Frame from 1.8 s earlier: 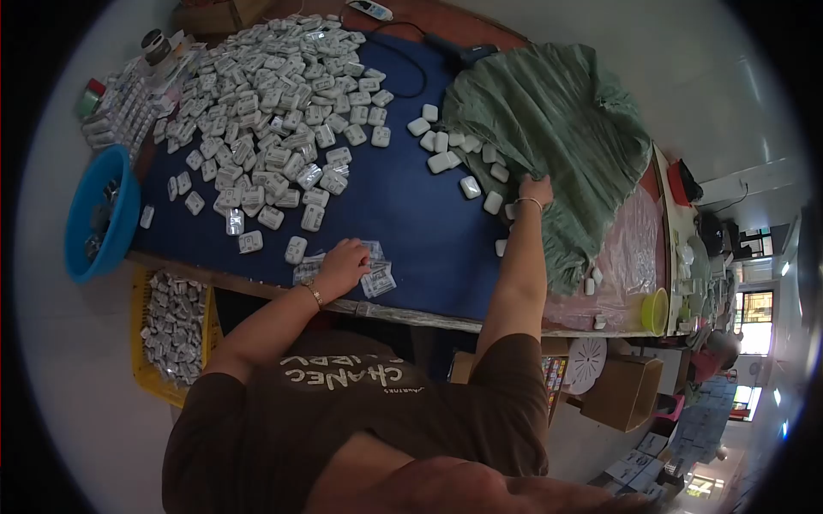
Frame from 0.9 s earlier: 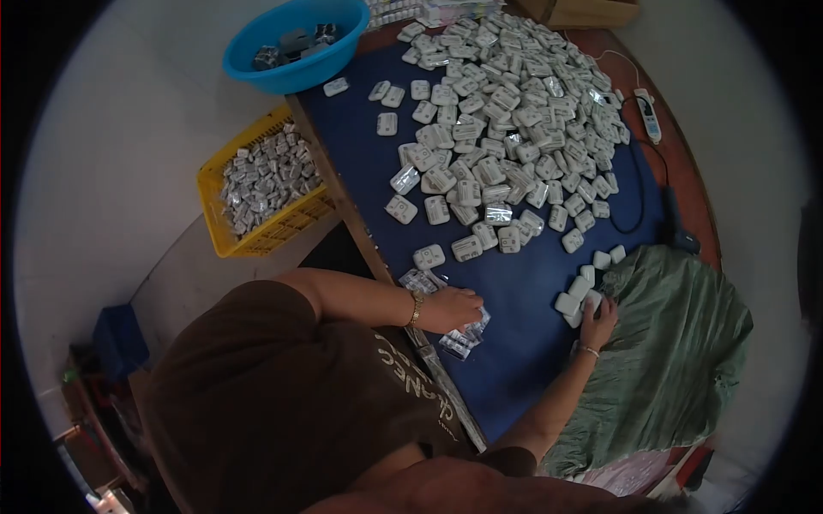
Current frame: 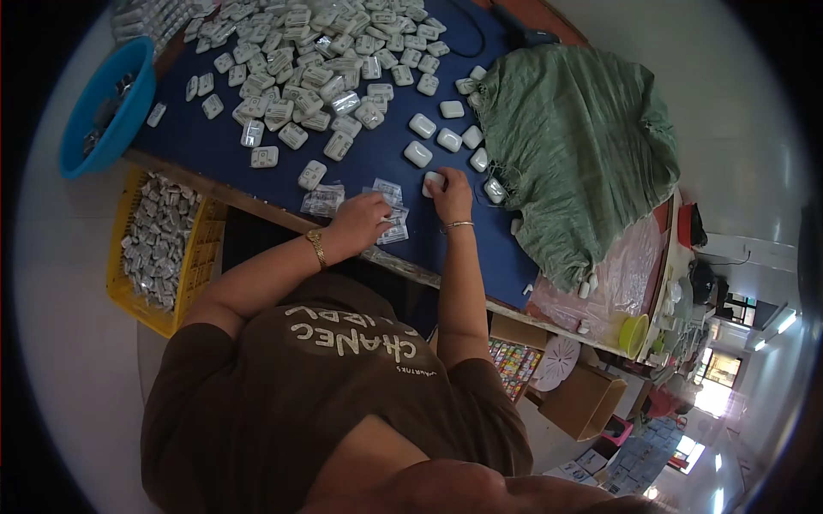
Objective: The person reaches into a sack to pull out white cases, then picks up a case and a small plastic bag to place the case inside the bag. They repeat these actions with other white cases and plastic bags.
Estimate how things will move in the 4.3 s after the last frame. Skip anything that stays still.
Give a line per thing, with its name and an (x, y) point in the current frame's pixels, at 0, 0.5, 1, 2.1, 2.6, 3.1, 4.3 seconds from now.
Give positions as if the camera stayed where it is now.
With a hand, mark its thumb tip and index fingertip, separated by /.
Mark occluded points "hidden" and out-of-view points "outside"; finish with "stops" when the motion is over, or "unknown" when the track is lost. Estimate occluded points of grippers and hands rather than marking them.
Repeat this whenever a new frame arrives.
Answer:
white plastic case: (433, 184) (426, 225) (412, 228) (416, 217) (400, 214) hidden hidden
white plastic case: (418, 154) (418, 154) (418, 154) (418, 154) (418, 154) (418, 154) (410, 217)
left hand: (386, 228)/(384, 219) (399, 234)/(388, 229) (402, 208)/(407, 215) (411, 221)/(412, 213) (405, 212)/(406, 210) (392, 201)/(388, 186) (388, 193)/(394, 198)
right hand: (428, 181)/(442, 167) (426, 225)/(433, 217) (416, 230)/(422, 218) (424, 220)/(431, 215) (409, 221)/(412, 209) (434, 167)/(440, 164) (415, 222)/(420, 209)

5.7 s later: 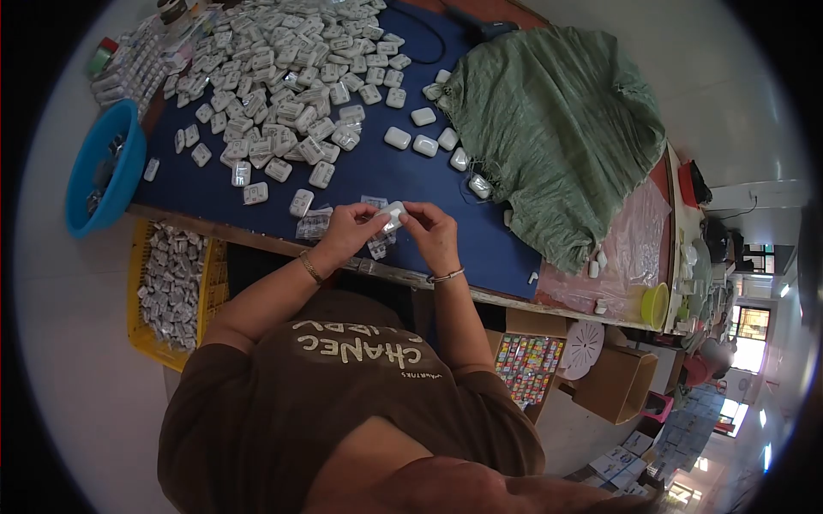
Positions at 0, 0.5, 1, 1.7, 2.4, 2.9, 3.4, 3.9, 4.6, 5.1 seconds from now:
white plastic case: (426, 145) (426, 145) (426, 145) (414, 178) (409, 208) (396, 213) (388, 215) (385, 212) (378, 218) hidden
left hand: (385, 217)/(386, 218) (384, 214)/(388, 216) (370, 202)/(364, 188) (377, 223)/(378, 231) (371, 209)/(372, 208) (378, 220)/(378, 217) (384, 228)/(382, 219) (383, 215)/(384, 214) (380, 209)/(381, 210) (387, 254)/(381, 244)
right hand: (402, 218)/(404, 208) (390, 226)/(392, 213) (408, 209)/(408, 201) (407, 191)/(416, 169) (407, 216)/(411, 198) (403, 219)/(407, 195) (396, 218)/(404, 206) (394, 215)/(399, 202) (384, 221)/(384, 207) (395, 232)/(402, 225)

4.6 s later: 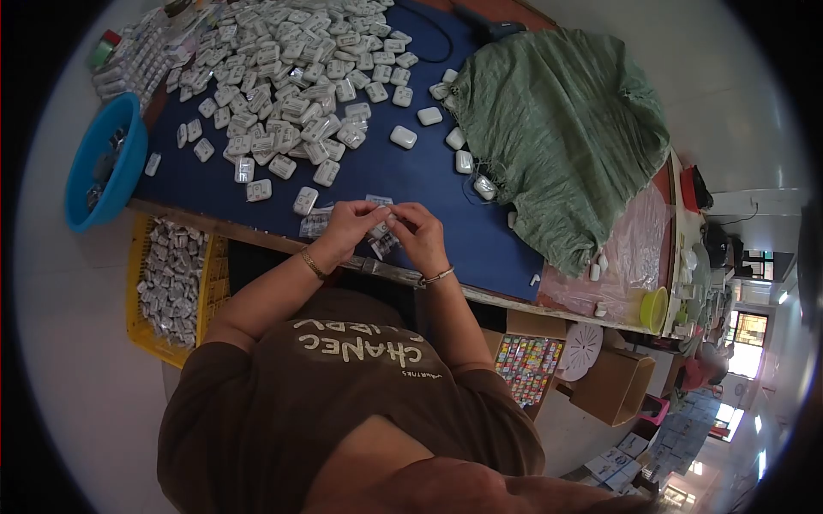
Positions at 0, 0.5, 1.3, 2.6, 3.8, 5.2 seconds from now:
white plastic case: (404, 136) (404, 136) (409, 173) (401, 211) (378, 216) hidden
left hand: (386, 209)/(387, 211) (391, 254)/(385, 244) (373, 214)/(373, 213) (383, 218)/(386, 208) (382, 211)/(385, 200) (381, 222)/(373, 220)
right hand: (389, 222)/(389, 208) (400, 232)/(407, 225) (412, 172)/(419, 166) (406, 208)/(413, 193) (391, 217)/(390, 204) (462, 167)/(469, 152)

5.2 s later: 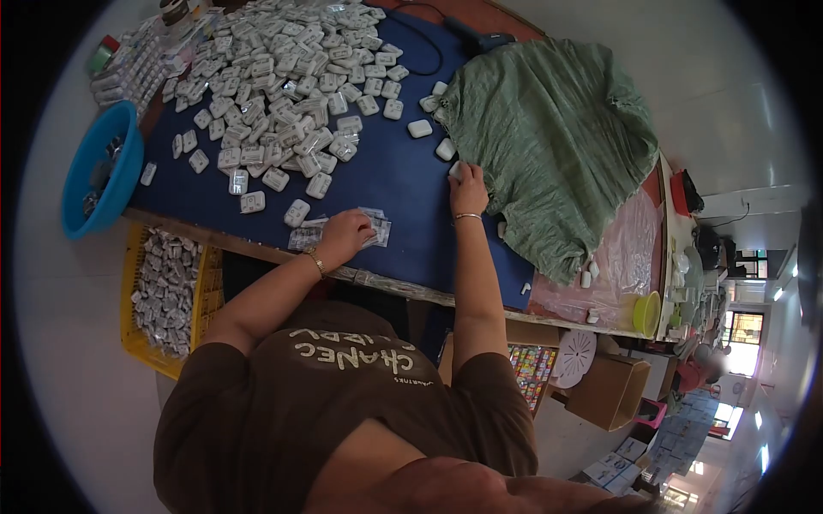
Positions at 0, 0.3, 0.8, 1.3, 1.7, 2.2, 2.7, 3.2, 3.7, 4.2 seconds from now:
white plastic case: (455, 171) (434, 184) (381, 229) (413, 221) (394, 227) (390, 223) (379, 223) (381, 226) (379, 225) (295, 213)
small clear printed bag: (373, 231) (368, 228) (371, 215) (371, 229) (376, 229) (382, 225) (377, 225) (381, 227) (378, 225) (295, 213)
left hand: (372, 234)/(365, 232) (364, 221)/(362, 226) (363, 213)/(371, 216) (365, 221)/(367, 214) (370, 232)/(369, 226) (376, 231)/(378, 219) (378, 224)/(382, 225) (372, 235)/(380, 219) (373, 231)/(378, 216) (374, 239)/(368, 234)
right hand: (452, 178)/(459, 164) (442, 188)/(446, 179) (397, 226)/(392, 218) (415, 226)/(423, 208) (399, 230)/(400, 208) (398, 226)/(404, 211) (387, 233)/(388, 210) (394, 226)/(392, 211) (393, 228)/(393, 211) (479, 205)/(485, 197)

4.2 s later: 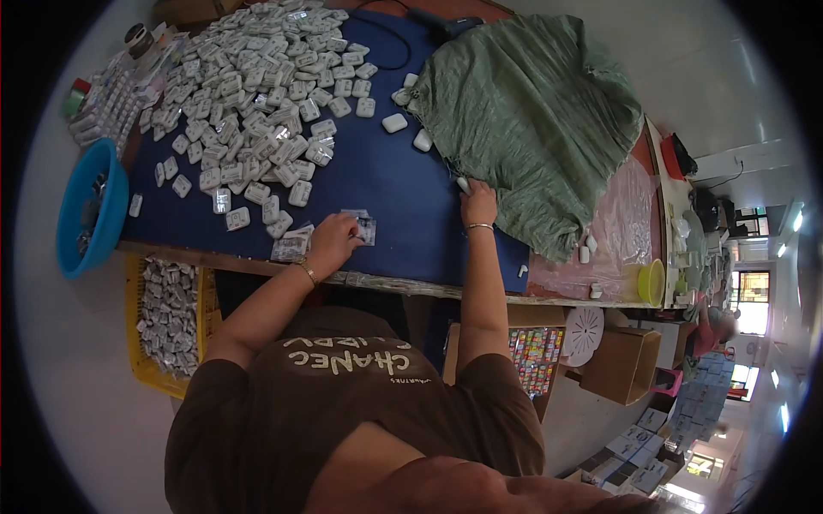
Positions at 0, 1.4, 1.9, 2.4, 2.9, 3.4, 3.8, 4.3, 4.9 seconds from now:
white plastic case: (463, 185) (376, 229) (377, 224) (368, 227) (354, 228) hidden hidden hidden hidden
white plastic case: (423, 140) (423, 140) (423, 140) (423, 140) (423, 140) (423, 140) (419, 140) (366, 215) (375, 210)
left hand: (360, 239)/(353, 235) (349, 224)/(356, 225) (355, 233)/(357, 228) (363, 237)/(360, 228) (360, 226)/(363, 220) (319, 190)/(311, 175) (360, 242)/(351, 240) (342, 214)/(347, 219) (346, 223)/(350, 220)
right hand: (463, 192)/(469, 183) (381, 230)/(388, 216) (386, 225)/(390, 207) (378, 226)/(382, 216) (368, 232)/(367, 216) (384, 215)/(384, 201) (417, 143)/(423, 132) (373, 213)/(372, 202) (388, 210)/(392, 195)

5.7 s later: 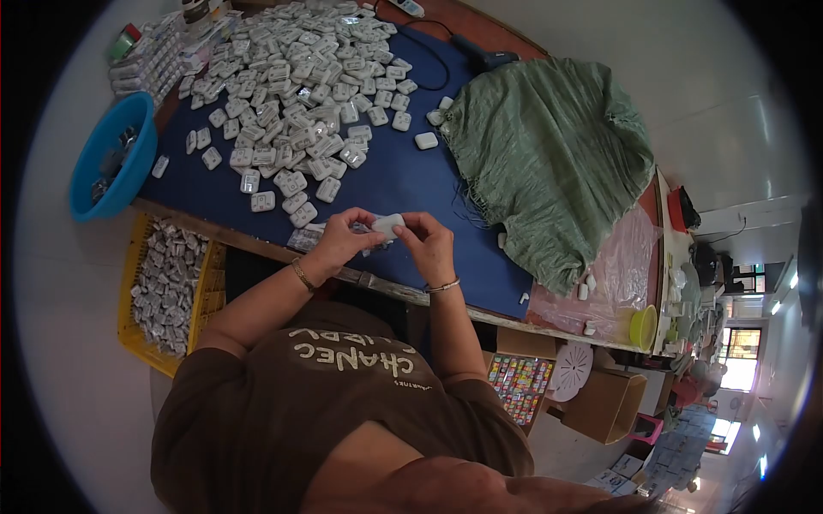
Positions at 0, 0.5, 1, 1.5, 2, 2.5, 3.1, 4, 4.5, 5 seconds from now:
white plastic case: (426, 140) (426, 140) (426, 140) (426, 140) (422, 152) (374, 218) (387, 199) (369, 230) (381, 228) (386, 214)
small clear printed bag: hidden hidden hidden (377, 236) (371, 232) (364, 223) stops
left hand: (381, 237)/(379, 223) (384, 230)/(384, 224) (383, 223)/(384, 221) (375, 250)/(371, 243) (368, 228)/(365, 232) (356, 203)/(365, 209) (356, 213)/(358, 210) (355, 211)/(359, 208) (364, 223)/(369, 223) (364, 226)/(368, 222)
right hand: (397, 228)/(402, 219) (397, 224)/(398, 214) (384, 233)/(384, 214) (412, 184)/(415, 176) (419, 156)/(425, 145) (385, 216)/(387, 205) (403, 200)/(405, 189) (382, 229)/(379, 217) (392, 230)/(391, 219) (401, 215)/(404, 203)

